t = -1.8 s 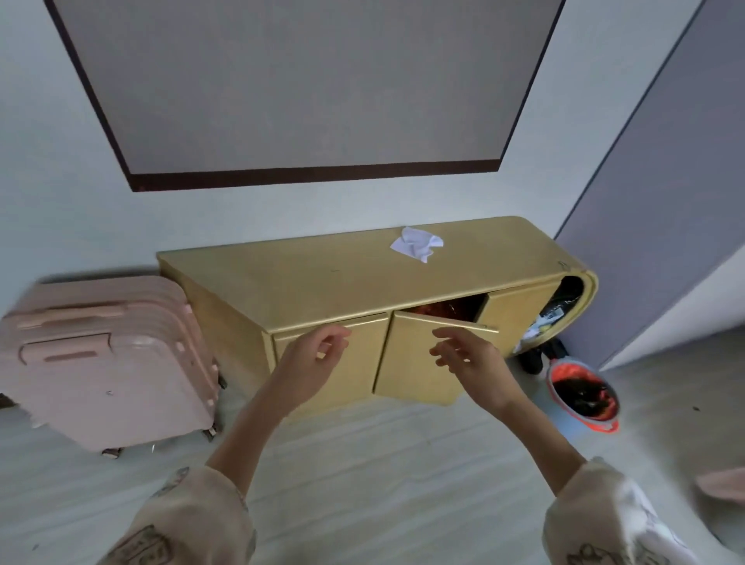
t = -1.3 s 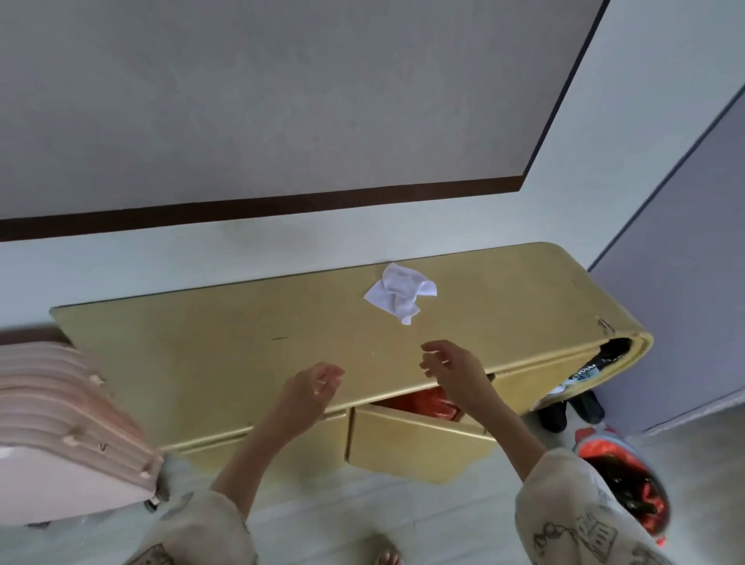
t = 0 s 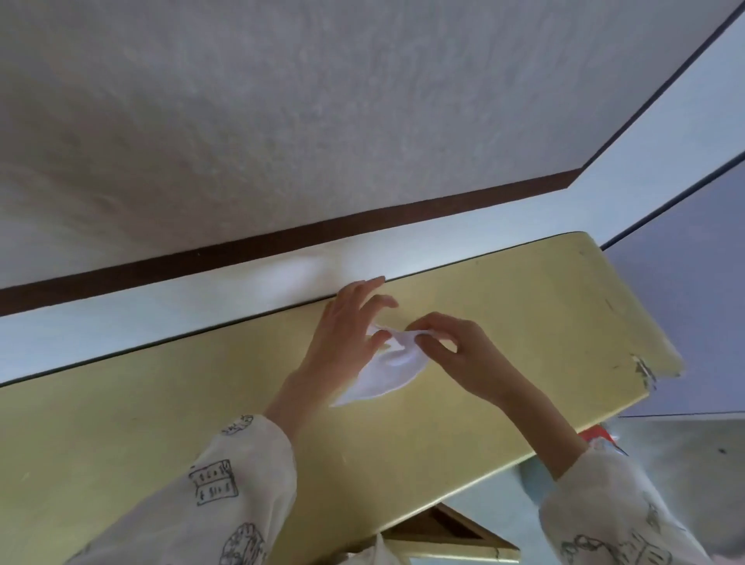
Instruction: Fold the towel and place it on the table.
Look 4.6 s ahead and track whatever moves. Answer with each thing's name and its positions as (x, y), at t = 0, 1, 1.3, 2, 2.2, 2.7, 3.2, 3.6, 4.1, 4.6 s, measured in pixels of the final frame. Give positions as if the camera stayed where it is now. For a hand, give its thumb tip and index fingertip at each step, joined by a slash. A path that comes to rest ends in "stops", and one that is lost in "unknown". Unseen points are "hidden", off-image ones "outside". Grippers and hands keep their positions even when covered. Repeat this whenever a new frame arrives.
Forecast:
white towel: (387, 366) (336, 383) (354, 441) (349, 432) (349, 432) (350, 431) (355, 433) (356, 433) (352, 429) (349, 430)
left hand: (385, 330)/(391, 308) (284, 446)/(287, 445) (293, 468)/(292, 469) (282, 408)/(278, 410) (282, 408)/(279, 409) (277, 407)/(271, 407) (341, 395)/(340, 392) (338, 391)/(335, 394) (318, 397)/(327, 386) (325, 426)/(320, 396)
right hand: (417, 335)/(403, 338) (439, 386)/(425, 382) (427, 417)/(420, 419) (409, 377)/(406, 379) (409, 377)/(405, 379) (409, 379)/(405, 373) (374, 390)/(374, 390) (373, 379)/(370, 380) (378, 382)/(372, 376) (367, 420)/(369, 388)

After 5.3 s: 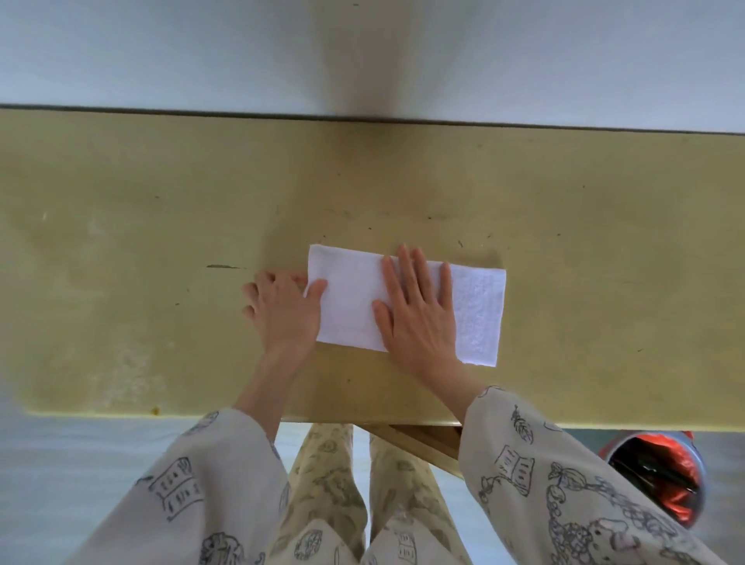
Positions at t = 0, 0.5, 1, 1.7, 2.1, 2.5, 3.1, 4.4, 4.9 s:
white towel: (384, 301) (384, 295) (455, 303) (446, 291) (453, 304) (454, 304) (456, 302) (440, 311) (424, 338)
left hand: (318, 277)/(297, 279) (313, 274)/(310, 280) (451, 281)/(454, 277) (472, 304)/(485, 292) (421, 300)/(440, 284) (432, 335)/(454, 280) (442, 320)/(457, 286) (403, 307)/(398, 305) (431, 295)/(410, 274)
right hand: (380, 298)/(393, 258) (369, 290)/(380, 251) (500, 319)/(480, 307) (496, 317)/(479, 321) (496, 312)/(491, 314) (501, 312)/(495, 313) (507, 274)/(503, 278) (484, 288)/(492, 280) (449, 310)/(459, 293)

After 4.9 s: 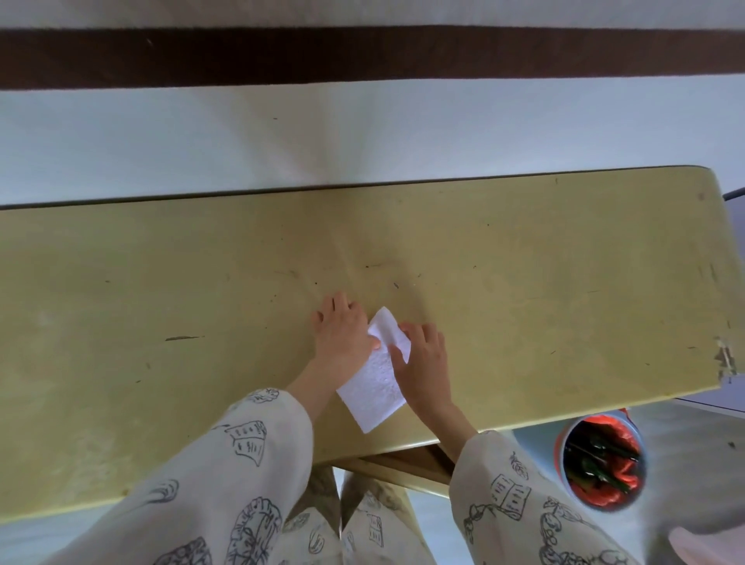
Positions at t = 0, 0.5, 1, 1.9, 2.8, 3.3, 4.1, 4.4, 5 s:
white towel: (376, 373) (363, 370) outside hidden hidden hidden hidden hidden hidden
left hand: (377, 333)/(357, 317) (368, 333)/(366, 309) outside unknown
right hand: (394, 344)/(401, 328) (380, 345)/(384, 339) outside unknown

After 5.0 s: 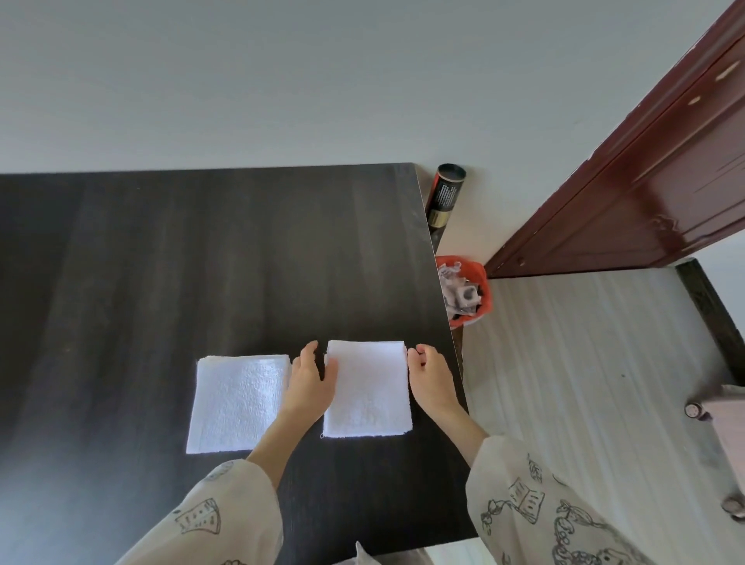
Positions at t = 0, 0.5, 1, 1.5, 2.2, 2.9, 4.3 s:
stack of folded white towels: (237, 403) (237, 403) (237, 403) (237, 403) (257, 401) (250, 403) (248, 397)
left hand: (333, 357)/(314, 341) (336, 354)/(335, 348) (348, 350)/(357, 336) (355, 382)/(350, 354) (224, 365)/(209, 332) (167, 430)/(164, 434) (286, 399)/(278, 365)
right hand: (411, 346)/(415, 343) (403, 351)/(396, 359) (381, 344)/(380, 342) (371, 375)/(378, 351) (281, 381)/(295, 349) (246, 348)/(256, 335) (335, 381)/(348, 352)

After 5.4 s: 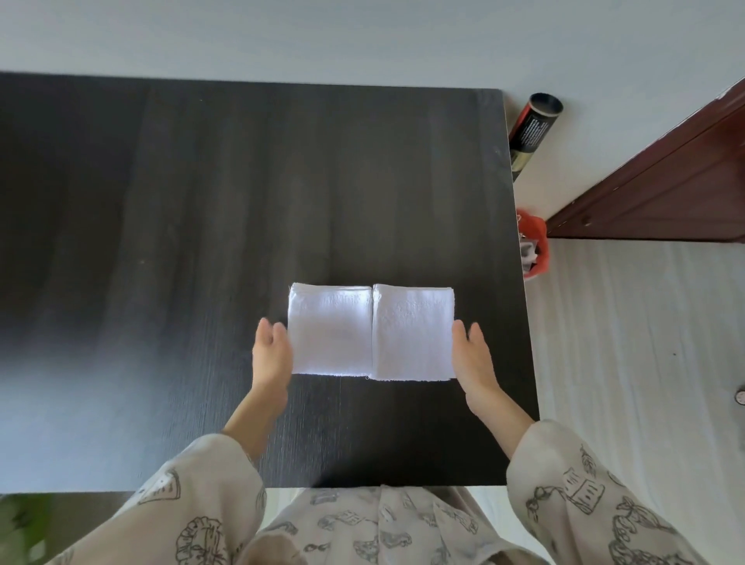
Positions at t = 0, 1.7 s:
white towel: (413, 332) (395, 89)
stack of folded white towels: (332, 330) (327, 112)
stack of folded white towels: (413, 338) (397, 113)
left hand: (278, 330)/(295, 320) (302, 127)/(320, 146)
right hand: (454, 321)/(469, 317) (419, 113)/(416, 133)

